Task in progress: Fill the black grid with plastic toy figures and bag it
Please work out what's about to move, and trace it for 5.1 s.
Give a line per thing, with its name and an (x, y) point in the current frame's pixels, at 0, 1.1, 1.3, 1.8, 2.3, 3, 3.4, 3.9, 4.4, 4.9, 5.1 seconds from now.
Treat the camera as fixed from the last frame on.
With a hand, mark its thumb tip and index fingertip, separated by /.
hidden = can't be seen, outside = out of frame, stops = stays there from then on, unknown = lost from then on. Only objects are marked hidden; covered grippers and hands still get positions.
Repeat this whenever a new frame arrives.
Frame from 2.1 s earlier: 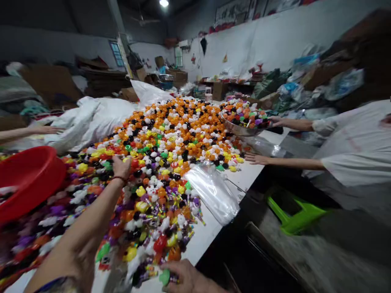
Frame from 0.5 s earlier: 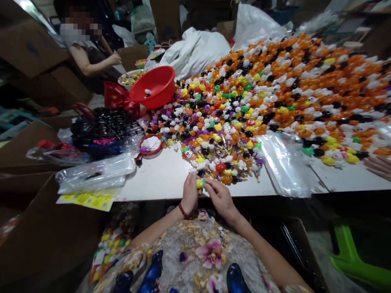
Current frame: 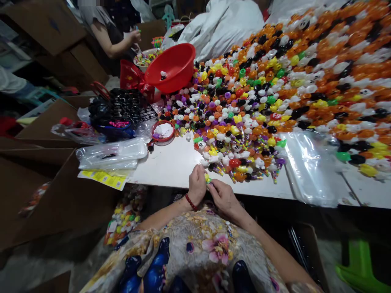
black plastic grid: hidden (119, 106) (121, 107) (152, 131) (179, 172) (175, 168) (176, 168) (177, 166) stops
yellow toy head: (206, 177) (200, 156) (197, 159) (200, 158) (201, 158) (193, 156) (173, 161) (161, 157) (163, 152) (157, 156) (158, 155)
toy stem with green collar: (209, 182) (208, 161) (206, 162) (207, 162) (208, 162) (205, 161) (181, 165) (171, 161) (169, 158) (164, 161) (163, 162)
left hand: (202, 164)/(203, 175) (137, 147)/(135, 150) (136, 119)/(137, 128) (157, 151)/(158, 158) (184, 191)/(184, 204) (187, 177)/(175, 167) (172, 178)/(169, 169) (175, 178)/(171, 171) (170, 178)/(170, 170) (171, 178)/(171, 171) (162, 173)/(161, 168)
right hand: (207, 183)/(208, 191) (203, 165)/(205, 167) (202, 167)/(204, 168) (204, 165)/(205, 170) (205, 166)/(205, 170) (198, 166)/(201, 167) (174, 169)/(178, 169) (169, 165)/(172, 167) (161, 159)/(164, 158) (163, 160)/(162, 158) (161, 161)/(160, 161)

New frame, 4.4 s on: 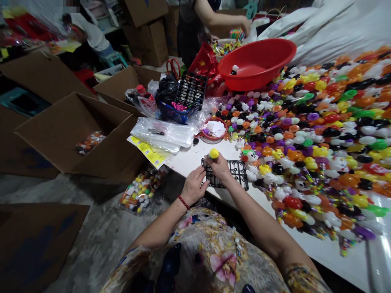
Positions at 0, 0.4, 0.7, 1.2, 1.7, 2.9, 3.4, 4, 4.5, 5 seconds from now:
yellow toy head: (214, 153) (204, 153) (208, 152) stops
toy stem with green collar: (213, 160) (205, 160) (204, 161) (201, 160) hidden hidden hidden hidden hidden hidden
white toy figure: hidden hidden hidden hidden hidden (220, 166) (207, 160) (215, 163) stops
yellow toy figure: hidden hidden hidden hidden (265, 171) (265, 171) (265, 171) (265, 171) (260, 169) (214, 168)
left hand: (207, 181)/(208, 172) (207, 181)/(209, 173) (203, 173)/(202, 166) (205, 157)/(203, 153) (203, 159)/(199, 151) (202, 170)/(202, 164) (203, 171)/(200, 159) (213, 159)/(206, 144) (206, 159)/(203, 140) (191, 152)/(203, 143)
right hand: (206, 158)/(207, 158) (205, 158)/(204, 156) (203, 159)/(202, 158) (203, 161)/(199, 160) (240, 175)/(237, 173) (205, 167)/(205, 166) (203, 166)/(199, 164) (216, 170)/(213, 164) (253, 181)/(253, 180) (205, 172)/(203, 171)

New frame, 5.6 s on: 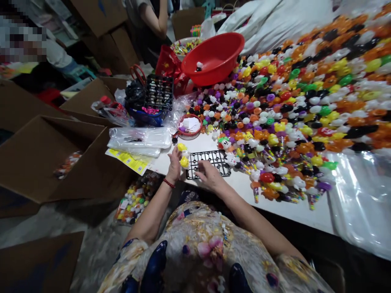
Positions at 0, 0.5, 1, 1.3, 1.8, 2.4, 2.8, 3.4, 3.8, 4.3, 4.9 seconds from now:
white toy figure: (232, 160) (229, 158) (190, 170) (188, 175) (183, 181) stops
white toy figure: hidden hidden hidden hidden hidden (200, 149) (193, 151) (194, 150) (194, 148) (192, 152) (191, 151)
left hand: (166, 152)/(180, 144) (187, 177)/(183, 163) (189, 179)/(190, 168) (189, 178)/(190, 169) (191, 180)/(188, 172) (169, 154)/(176, 141) (180, 152)/(187, 140) (182, 150)/(190, 141) (183, 149)/(191, 141) (182, 149)/(191, 140) (179, 156)/(193, 146)
right hand: (199, 171)/(197, 166) (229, 169)/(227, 167) (191, 178)/(188, 176) (191, 180)/(187, 178) (236, 167)/(235, 165) (195, 157)/(195, 157) (194, 158)/(191, 157) (193, 159)/(190, 156) (193, 158)/(190, 157) (193, 160)/(190, 159) (229, 156)/(226, 154)

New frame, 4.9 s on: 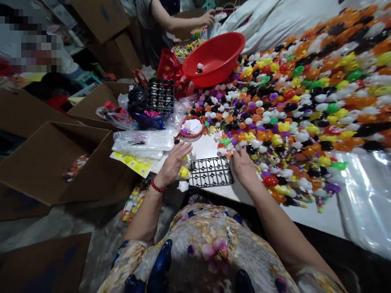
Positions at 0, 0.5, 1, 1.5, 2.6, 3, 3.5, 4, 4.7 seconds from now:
white toy figure: (231, 149) (207, 152) (195, 163) (194, 160) stops
white toy figure: hidden hidden hidden hidden (207, 165) (200, 172) (196, 174) (197, 170) (197, 170)
white toy figure: hidden hidden hidden hidden hidden hidden (257, 178) (250, 180) (201, 180)
left hand: (179, 159)/(193, 148) (185, 160)/(195, 149) (186, 161)/(196, 148) (176, 168)/(188, 148) (187, 175)/(199, 160) (188, 175)/(198, 158) (183, 178)/(193, 156) (190, 198)/(185, 171) (195, 192)/(197, 167)
right hand: (231, 158)/(227, 155) (200, 164)/(201, 161) (196, 168)/(193, 167) (229, 168)/(222, 162) (203, 172)/(202, 171) (199, 178)/(195, 177) (201, 180)/(198, 175) (259, 191)/(258, 193) (200, 185)/(198, 186)

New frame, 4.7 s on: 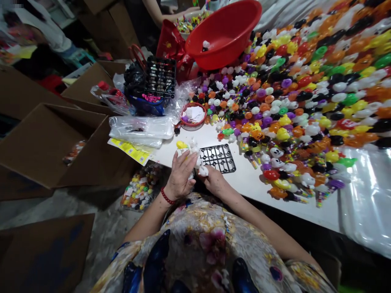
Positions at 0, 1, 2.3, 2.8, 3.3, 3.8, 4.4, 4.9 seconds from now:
left hand: (195, 183)/(199, 157) (194, 162)/(199, 142) (207, 171)/(213, 150) (207, 176)/(214, 159) (203, 172)/(214, 169) (207, 176)/(216, 167) (202, 155)/(209, 148) (205, 162)/(215, 150)
right hand: (201, 175)/(199, 176) (273, 145)/(268, 139) (207, 172)/(205, 167) (205, 171)/(205, 173) (206, 171)/(204, 172) (221, 168)/(218, 164) (258, 155)/(254, 154) (211, 156)/(208, 156)

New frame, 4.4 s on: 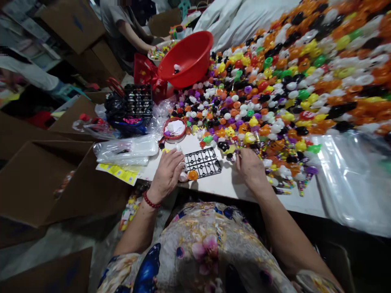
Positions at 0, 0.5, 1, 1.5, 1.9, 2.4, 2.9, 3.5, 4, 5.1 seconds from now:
yellow toy figure with black collar: hidden hidden hidden (217, 151) (199, 155) (193, 164) stops
orange toy figure with white collar: hidden hidden hidden hidden (214, 147) (214, 147) (217, 148) (204, 146) (197, 148) (191, 148)
left hand: (179, 166)/(186, 158) (184, 172)/(192, 160) (188, 175)/(195, 167) (189, 174)/(191, 170) (190, 175)/(191, 170) (190, 174)/(192, 169) (197, 172)/(200, 160) (185, 164)/(191, 154) (185, 162)/(190, 153) (180, 156)/(187, 147)
right hand: (235, 156)/(232, 156) (192, 165)/(190, 165) (206, 164)/(203, 164) (221, 165)/(223, 167) (192, 168)/(192, 166) (196, 171)/(188, 169) (200, 152)/(202, 149) (206, 160)/(206, 158) (202, 161)/(201, 158) (203, 154)/(201, 154)

